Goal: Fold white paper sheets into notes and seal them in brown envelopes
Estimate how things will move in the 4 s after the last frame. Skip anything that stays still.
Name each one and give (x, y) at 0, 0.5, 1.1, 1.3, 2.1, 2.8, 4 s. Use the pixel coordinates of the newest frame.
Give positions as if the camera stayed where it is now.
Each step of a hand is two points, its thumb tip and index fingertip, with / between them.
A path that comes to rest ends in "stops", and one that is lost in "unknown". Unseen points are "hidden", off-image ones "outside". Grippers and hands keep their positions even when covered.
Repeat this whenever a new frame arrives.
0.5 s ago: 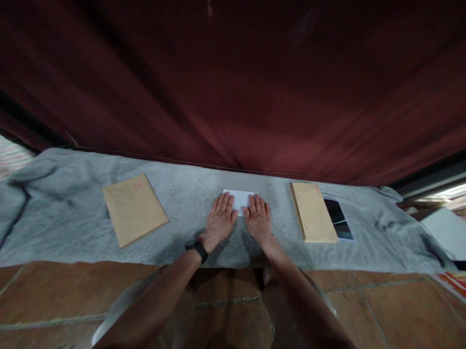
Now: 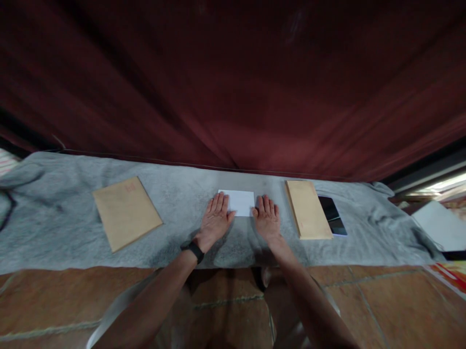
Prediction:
white paper sheet: (237, 204) (236, 202) (241, 206) (241, 210) (233, 211) (234, 208) (235, 218)
left hand: (233, 212)/(226, 197) (229, 216)/(234, 206) (227, 199)/(227, 202) (224, 194)/(222, 200) (221, 207)/(219, 198) (236, 217)/(233, 203) unknown
right hand: (255, 209)/(260, 198) (237, 220)/(236, 206) (252, 201)/(250, 203) (255, 196)/(254, 201) (230, 220)/(232, 205) (240, 218)/(238, 204) (245, 214)/(248, 203)

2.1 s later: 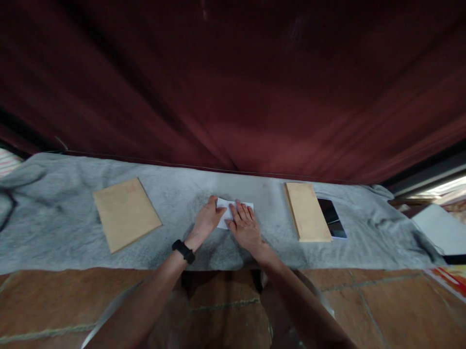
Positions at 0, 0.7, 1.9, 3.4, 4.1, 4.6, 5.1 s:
white paper sheet: (232, 212) (233, 210) (234, 220) (232, 237) stops
brown envelope: (127, 213) (127, 213) hidden (203, 201) (210, 200) (219, 200) (218, 217)
left hand: (221, 209)/(218, 200) (235, 219)/(232, 204) unknown
right hand: (229, 222)/(231, 207) (239, 220)/(237, 206) (244, 216)/(248, 204) (233, 212)/(231, 211) (230, 211)/(230, 210) unknown

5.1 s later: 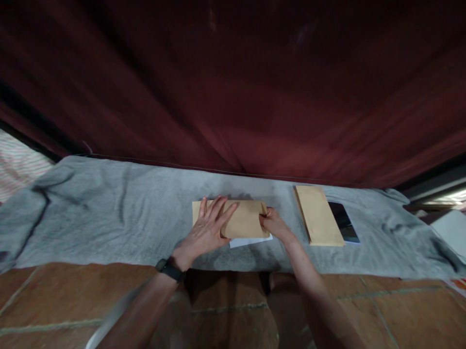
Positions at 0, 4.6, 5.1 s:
brown envelope: (230, 218) (247, 246) (229, 233)
left hand: (230, 236)/(236, 205) (238, 249)/(265, 243) (224, 242)/(242, 218)

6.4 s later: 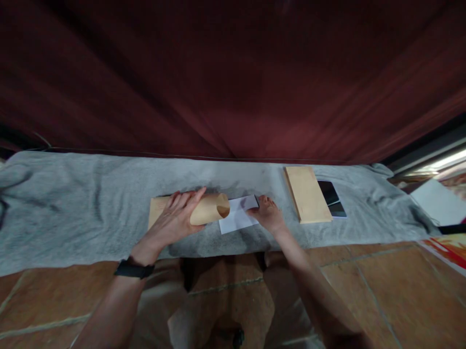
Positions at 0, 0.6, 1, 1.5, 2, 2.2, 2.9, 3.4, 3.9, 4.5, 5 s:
white paper sheet: (239, 214) (247, 210) (256, 209) (264, 204) (263, 200) (267, 198) (259, 202) (258, 206) (257, 207) (249, 207) (249, 209)
brown envelope: (189, 210) (191, 211) (199, 213) (203, 214) (203, 216) (199, 215) (195, 208) (199, 211) (201, 212) (200, 211) (204, 211)
left hand: (205, 223)/(205, 189) (207, 224)/(210, 190) (217, 229)/(221, 196) (218, 224)/(237, 203) (220, 222)/(241, 209) (216, 224)/(232, 202) (213, 216)/(218, 185) (215, 221)/(223, 190) (216, 223)/(226, 193) (216, 221)/(225, 190) (220, 224)/(229, 193)
right hand: (249, 211)/(257, 202) (258, 208)/(261, 209) (270, 206)/(267, 204) (277, 203)/(278, 201) (277, 199)/(279, 198) (280, 197)/(286, 200) (274, 200)/(276, 197) (270, 201)/(272, 200) (271, 199)/(270, 200) (262, 203)/(261, 208) unknown

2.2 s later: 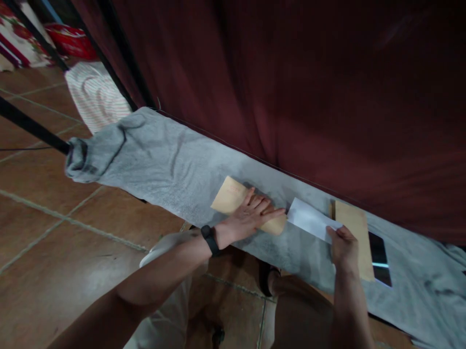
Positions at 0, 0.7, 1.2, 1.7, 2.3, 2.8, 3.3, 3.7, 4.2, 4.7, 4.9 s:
white paper sheet: (314, 221) (311, 222) (310, 226) (308, 226) (303, 222) (301, 224) (300, 225) (302, 218) (309, 217) (315, 216) (320, 216)
brown envelope: (248, 207) (247, 199) (248, 203) (249, 204) (249, 203) (252, 205) (257, 207) (259, 208) (257, 208) (271, 200) (274, 196)
left hand: (259, 222)/(283, 210) (256, 213)/(275, 189) (256, 218)/(276, 195) (255, 221)/(277, 198) (256, 219)/(278, 195) (259, 223)/(280, 200) (260, 225)/(284, 204) (262, 227)/(286, 206) (263, 227)/(287, 207) (273, 210)/(274, 190) (262, 198)/(256, 201)
right hand: (325, 227)/(328, 232) (322, 227)/(322, 224) (316, 226)/(315, 226) (317, 225)/(313, 224) (306, 223)/(302, 227) unknown

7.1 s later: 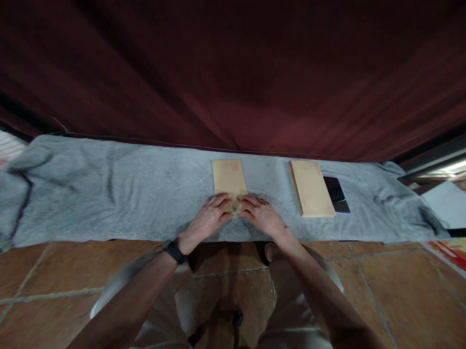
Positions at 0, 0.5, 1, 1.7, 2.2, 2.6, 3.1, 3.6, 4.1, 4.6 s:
left hand: (229, 214)/(234, 205) (235, 220)/(237, 203) (232, 210)/(234, 195) (243, 185)/(243, 174) (236, 179)/(235, 168) (227, 180)/(225, 168) (226, 196)/(224, 181) (232, 219)/(234, 202) (227, 218)/(232, 205) (223, 215)/(232, 206)
right hand: (244, 212)/(237, 203) (228, 213)/(229, 196) (235, 211)/(234, 196) (233, 211)/(234, 200) (232, 211)/(234, 196) (233, 211)/(234, 195) (236, 209)/(234, 195) (239, 210)/(234, 197) (235, 218)/(230, 204) (243, 209)/(237, 210)

